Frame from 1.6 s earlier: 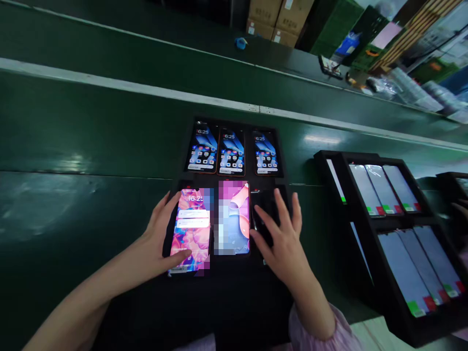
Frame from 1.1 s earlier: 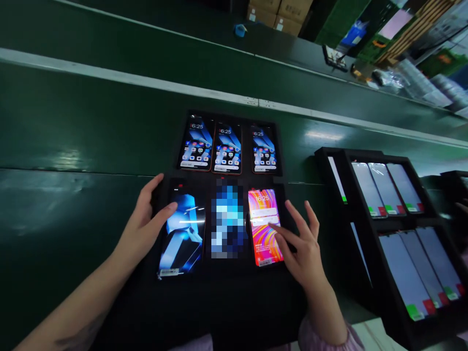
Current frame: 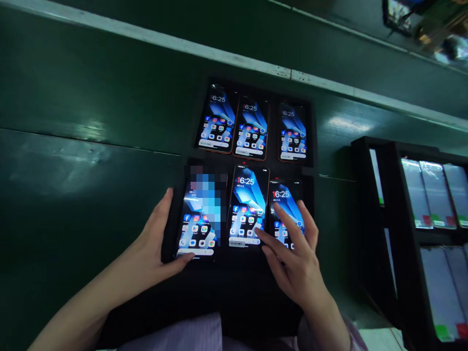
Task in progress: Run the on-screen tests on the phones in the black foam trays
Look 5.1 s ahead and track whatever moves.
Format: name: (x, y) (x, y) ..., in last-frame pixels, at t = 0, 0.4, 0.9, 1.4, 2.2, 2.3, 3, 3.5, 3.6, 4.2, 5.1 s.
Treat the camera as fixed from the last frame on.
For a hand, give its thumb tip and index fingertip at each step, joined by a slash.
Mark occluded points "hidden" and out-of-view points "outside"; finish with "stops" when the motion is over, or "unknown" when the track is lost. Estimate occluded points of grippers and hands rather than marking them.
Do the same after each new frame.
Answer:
left hand: (190, 246)/(161, 188) (198, 235)/(167, 178) (191, 219)/(170, 178) (209, 201)/(175, 155) (211, 207)/(171, 153) (202, 203)/(166, 153) (189, 194)/(170, 156) (188, 187)/(183, 154) (186, 185)/(182, 153) (184, 181)/(181, 153) (187, 177)/(182, 153)
right hand: (270, 242)/(256, 231) (312, 265)/(293, 264) (310, 252)/(291, 248) (246, 230)/(241, 214) (257, 223)/(254, 209) (251, 225)/(248, 208) (316, 219)/(299, 211) (300, 221)/(289, 218) (298, 220)/(287, 219) (296, 223)/(284, 216) (310, 220)/(296, 204)

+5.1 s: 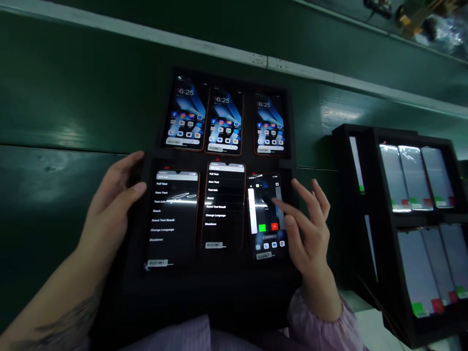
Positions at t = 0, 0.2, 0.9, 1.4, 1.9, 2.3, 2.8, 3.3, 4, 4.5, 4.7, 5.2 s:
black foam tray of six phones: (223, 162) (222, 164) (222, 226) stops
left hand: (148, 179)/(143, 151) (150, 159)/(146, 137) (147, 192)/(138, 164) (165, 208)/(133, 157) (170, 198)/(141, 153) (160, 168)/(146, 135) (158, 184)/(140, 145) (158, 181)/(143, 145) (173, 202)/(134, 144) (162, 177)/(144, 141) (178, 182)/(141, 137) (167, 174)/(148, 146)
right hand: (286, 214)/(272, 198) (295, 203)/(304, 175) (237, 235)/(230, 212) (223, 216)/(214, 212) (228, 208)/(217, 197) (217, 194)/(213, 180) (220, 193)/(218, 181) (229, 185)/(223, 178) (223, 191)/(216, 170) (228, 192)/(215, 170) (227, 192)/(215, 171) (228, 191)/(215, 175)

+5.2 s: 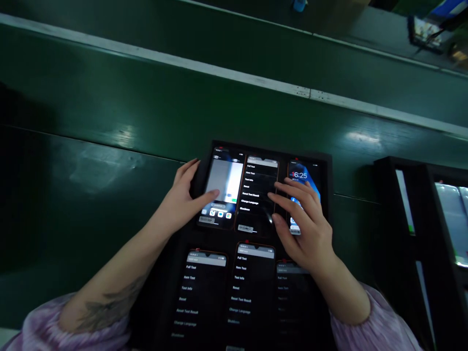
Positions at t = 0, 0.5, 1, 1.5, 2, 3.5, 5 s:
left hand: (219, 187)/(204, 161) (217, 186)/(203, 160) (213, 181)/(200, 157) (217, 184)/(203, 158) (213, 181)/(204, 159) (211, 161)/(208, 144) (215, 191)/(202, 153)
right hand: (275, 212)/(267, 195) (281, 213)/(268, 200) (315, 216)/(300, 204) (324, 236)/(307, 239) (325, 222)/(308, 212) (268, 201)/(271, 181) (271, 221)/(258, 213)

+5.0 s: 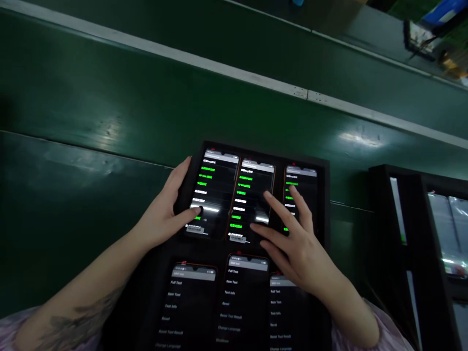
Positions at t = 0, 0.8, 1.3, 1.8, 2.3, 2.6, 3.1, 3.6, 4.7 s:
black foam tray of six phones: (247, 250) (247, 250) (247, 250) (248, 231) (254, 199) stops
left hand: (204, 202)/(190, 157) (206, 198)/(191, 154) (202, 198)/(191, 158) (166, 246)/(164, 208) (184, 230)/(180, 182) (193, 225)/(182, 180) (193, 221)/(185, 179) (191, 221)/(183, 178) (190, 217)/(184, 180)
right hand: (265, 235)/(251, 226) (294, 231)/(274, 216) (321, 240)/(302, 232) (325, 232)/(331, 210) (296, 259)/(284, 240) (267, 265)/(256, 247) (265, 257)/(262, 233) (309, 261)/(292, 245) (248, 263)/(237, 244)

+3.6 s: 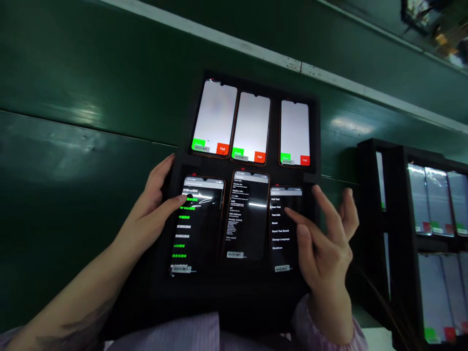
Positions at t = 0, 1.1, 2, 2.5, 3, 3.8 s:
left hand: (186, 193)/(175, 152) (184, 189)/(175, 154) (183, 189)/(175, 154) (185, 188)/(177, 155) (188, 210)/(175, 158) unknown
right hand: (300, 222)/(285, 210) (243, 229)/(233, 214) (272, 207)/(259, 193) (304, 213)/(286, 208) (262, 247)/(245, 242) (266, 237)/(250, 226)

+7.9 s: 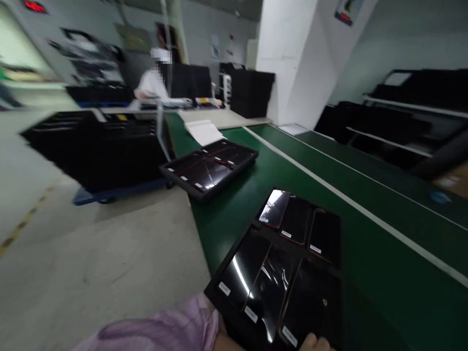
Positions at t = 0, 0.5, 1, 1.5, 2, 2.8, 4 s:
black foam tray of six phones: (285, 258) (342, 310) (339, 302) stops
left hand: outside (304, 303)/(312, 279) (299, 298)/(307, 272) (305, 297)/(306, 270) (304, 296)/(306, 271) (351, 317)/(337, 312) (342, 333)/(328, 342)

